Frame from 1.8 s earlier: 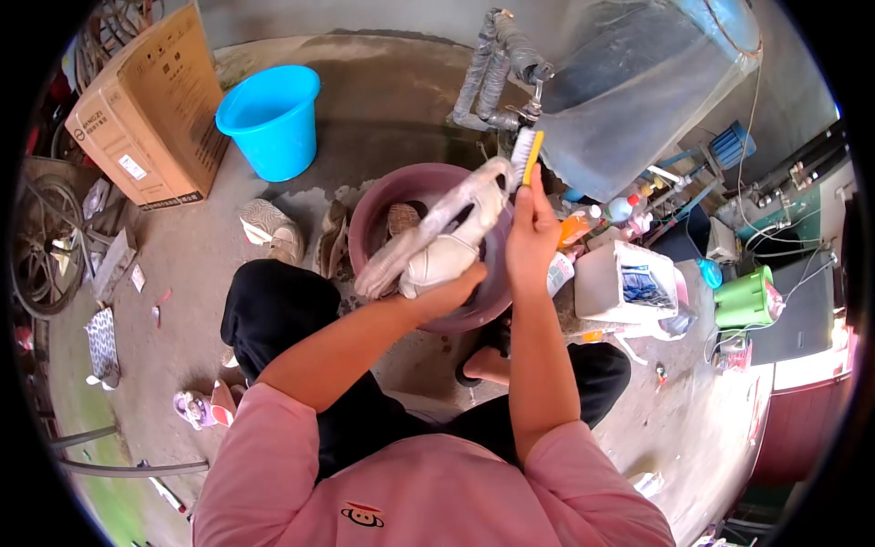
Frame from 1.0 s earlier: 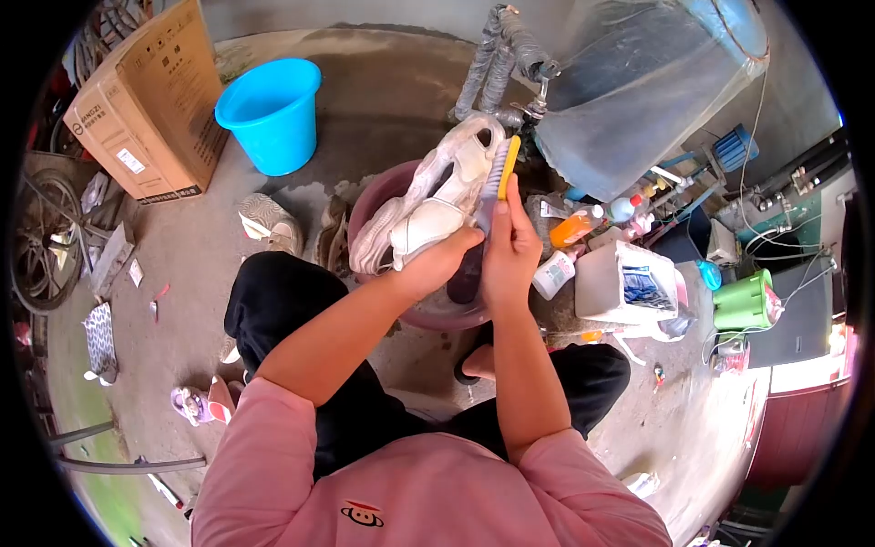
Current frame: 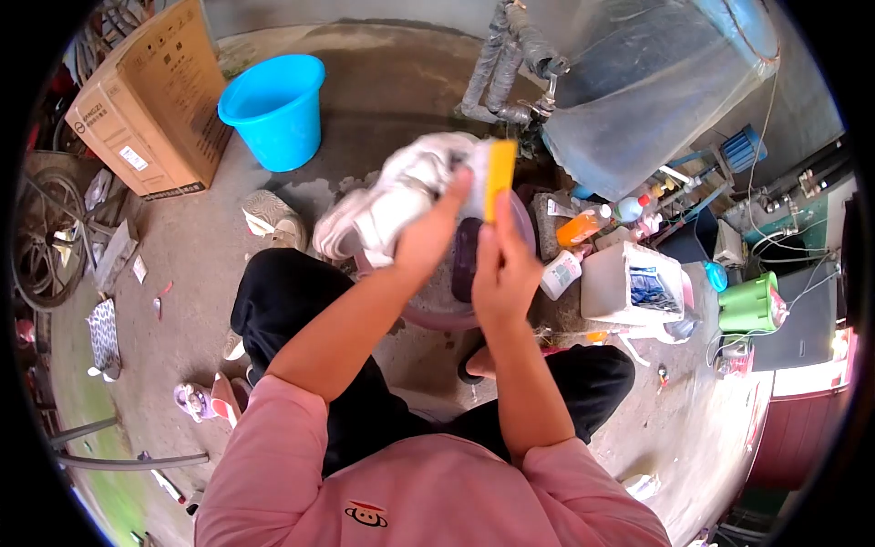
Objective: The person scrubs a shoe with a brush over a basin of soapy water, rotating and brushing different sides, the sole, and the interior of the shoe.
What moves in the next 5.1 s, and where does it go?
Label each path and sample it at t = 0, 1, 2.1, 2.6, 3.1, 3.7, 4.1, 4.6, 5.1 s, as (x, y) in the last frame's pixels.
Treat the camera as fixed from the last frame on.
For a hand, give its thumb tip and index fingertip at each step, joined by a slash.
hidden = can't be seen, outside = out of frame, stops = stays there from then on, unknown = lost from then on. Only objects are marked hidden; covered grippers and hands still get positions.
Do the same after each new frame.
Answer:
white and pink child's sandal: (401, 196) (395, 203) (417, 231) (402, 211) (407, 216) (407, 220) (405, 213) (406, 200) (418, 215)
yellow scrub brush: (495, 178) (501, 177) (536, 160) (508, 191) (519, 174) (523, 170) (505, 181) (514, 201) (522, 164)
left hand: (468, 175)/(458, 165) (486, 189)/(473, 178) (504, 215)/(481, 189) (483, 199)/(472, 175) (483, 200)/(471, 182) (484, 203)/(470, 184) (484, 201)/(480, 194) (463, 180)/(472, 174) (479, 187)/(488, 185)
right hand: (499, 217)/(514, 184) (502, 220)/(516, 187) (525, 220)/(541, 189) (506, 235)/(524, 202) (510, 228)/(527, 195) (515, 223)/(531, 192) (501, 240)/(517, 204) (513, 248)/(531, 215) (507, 226)/(526, 191)

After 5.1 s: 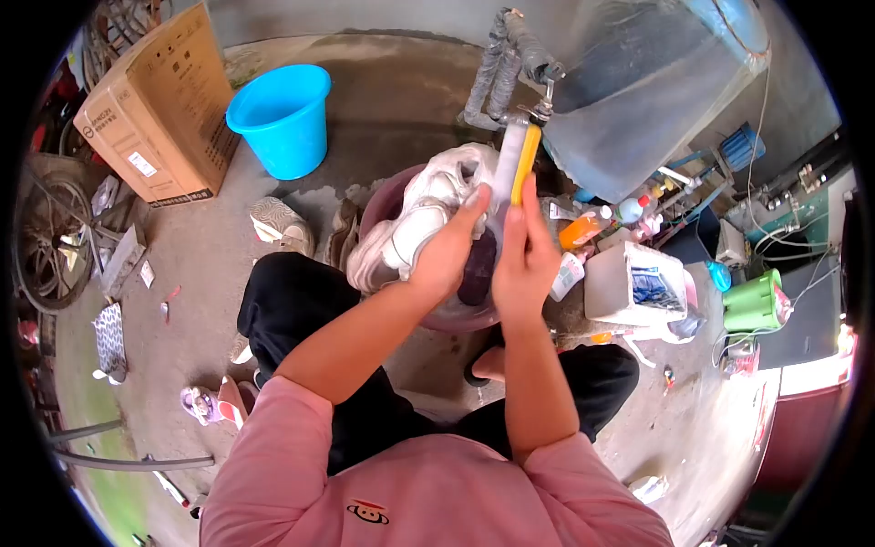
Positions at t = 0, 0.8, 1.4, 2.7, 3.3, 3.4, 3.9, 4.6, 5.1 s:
white and pink child's sandal: (424, 212) (449, 186) (500, 183) (430, 146) (425, 144) (441, 156) (451, 182) (423, 173) (417, 164)
yellow scrub brush: (520, 161) (464, 235) hidden (453, 154) (437, 191) (456, 173) (490, 136) (476, 143) (461, 181)
left hand: (480, 184)/(489, 183) (412, 153)/(453, 152) (466, 206)/(493, 195) (419, 156)/(452, 143) (417, 160)/(458, 148) (435, 175)/(469, 161) (456, 195)/(472, 187) (417, 177)/(447, 173) (399, 183)/(445, 179)
right hand: (507, 220)/(524, 187) (458, 247)/(477, 223) (503, 239)/(508, 218) (458, 211)/(473, 170) (452, 228)/(465, 188) (462, 222)/(474, 182) (485, 198)/(500, 161) (473, 206)/(486, 170) (462, 238)/(476, 199)

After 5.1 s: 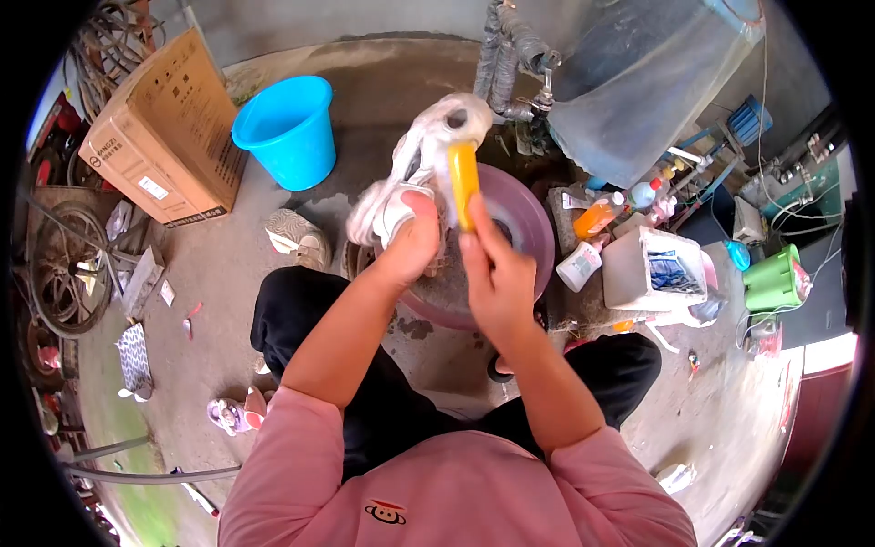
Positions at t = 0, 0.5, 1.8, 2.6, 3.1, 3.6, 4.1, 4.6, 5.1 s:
white and pink child's sandal: (418, 167) (418, 178) (439, 190) (446, 165) (467, 164) (429, 150) (432, 147) (414, 148) (453, 186)
yellow scrub brush: (461, 181) (466, 200) (500, 190) (461, 251) (475, 202) (440, 230) (447, 183) (440, 233) (481, 215)
left hand: (400, 188)/(449, 179) (461, 215)/(476, 227) (501, 245)/(494, 217) (366, 171)/(453, 156) (388, 172)/(476, 155) (340, 153)/(423, 130) (342, 149)/(436, 122) (318, 149)/(416, 115) (325, 161)/(452, 132)
right hand: (466, 238)/(477, 197) (478, 246)/(489, 206) (504, 235)/(515, 199) (485, 296)/(494, 257) (475, 266)/(491, 224) (455, 282)/(463, 243) (453, 252)/(463, 212) (457, 277)/(467, 240) (489, 250)/(465, 257)

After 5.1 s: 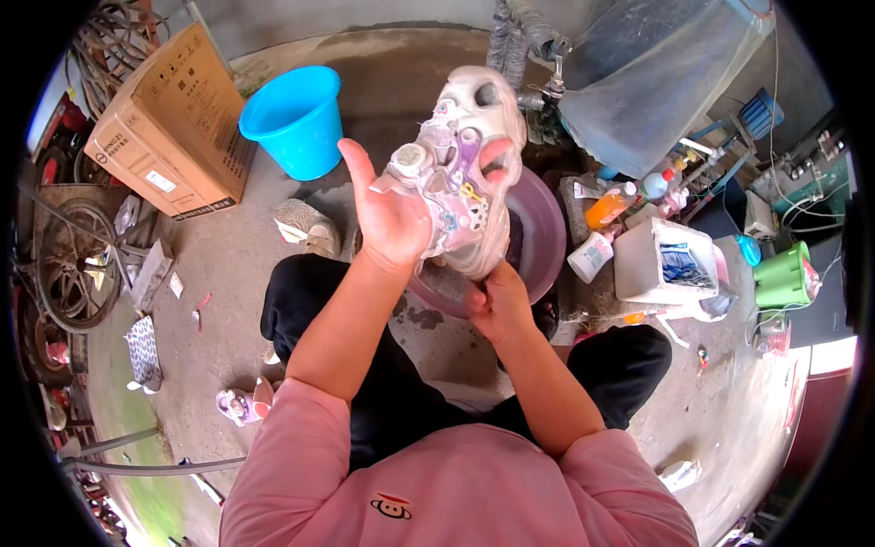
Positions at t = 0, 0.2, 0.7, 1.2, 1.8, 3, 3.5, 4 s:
white and pink child's sandal: (462, 171) (468, 168) (452, 157) (433, 124) (438, 138) (474, 165) (452, 157) (447, 153)
yellow scrub brush: (491, 201) (508, 194) (553, 175) (466, 185) (472, 182) (488, 161) (481, 185) (468, 222)
left hand: (329, 147)/(460, 115) (346, 160)/(468, 127) (457, 171)/(466, 155) (433, 157)/(441, 142) (434, 164)/(445, 152) (452, 178)/(477, 178) (438, 179)/(476, 174) (439, 182)/(479, 176)
right hand: (499, 238)/(475, 245) (494, 237)/(475, 243) (533, 228)/(550, 192) (474, 242)/(485, 201) (480, 225)/(493, 187) (489, 214)/(501, 177) (482, 232)/(493, 196) (480, 254)/(489, 216)

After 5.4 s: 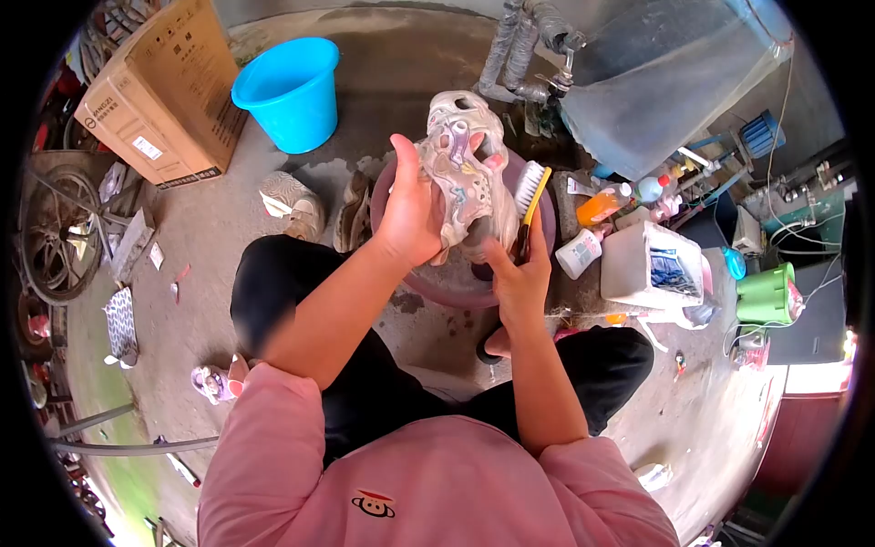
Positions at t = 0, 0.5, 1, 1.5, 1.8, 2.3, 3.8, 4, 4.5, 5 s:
white and pink child's sandal: (465, 171) (496, 171) (412, 110) (441, 116) (459, 130) (472, 129) (493, 141) (431, 132) (435, 150) (451, 142)
yellow scrub brush: (532, 193) (559, 187) (507, 212) (460, 176) (473, 167) (480, 174) hidden (456, 213) (455, 209) (451, 192)
left hand: (396, 134)/(482, 136) (401, 125)/(422, 121) (373, 118)/(451, 112) (405, 126)/(466, 126) (419, 136)/(469, 136) (428, 134)/(479, 142) (465, 154)/(484, 159) (417, 133)/(456, 138) (409, 148)/(452, 151) (427, 145)/(458, 147)
right hand: (495, 235)/(526, 201) (537, 221)/(544, 201) (520, 256)/(524, 229) (473, 226)/(474, 220) (477, 217)/(477, 219) (478, 212)/(480, 202) (493, 210)/(493, 202) (469, 253)/(475, 223) (469, 257)/(473, 223) (466, 241)/(470, 204)

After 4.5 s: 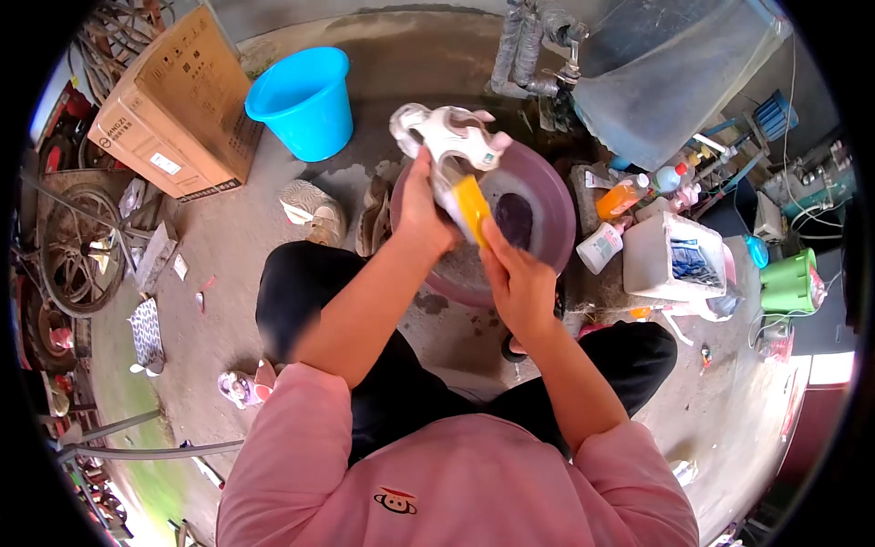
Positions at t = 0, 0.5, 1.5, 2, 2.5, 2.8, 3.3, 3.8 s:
white and pink child's sandal: (446, 150) (459, 142) (450, 136) (411, 131) (449, 136) (432, 132) (444, 124) (471, 141)
yellow scrub brush: (468, 208) (461, 192) (453, 197) (451, 223) (445, 190) (447, 234) (447, 188) (442, 208)
left hand: (420, 150)/(463, 151) (436, 147)/(467, 147) (417, 136)/(458, 135) (390, 129)/(437, 129) (412, 137)/(462, 144) (386, 131)/(446, 134) (384, 127)/(447, 122) (415, 147)/(455, 148)
right hand: (483, 255)/(485, 221) (479, 239)/(481, 203) (467, 248)/(468, 212) (465, 256)/(464, 221) (460, 240)/(460, 203) (463, 275)/(463, 235) (460, 243)/(465, 202) (459, 263)/(460, 223)

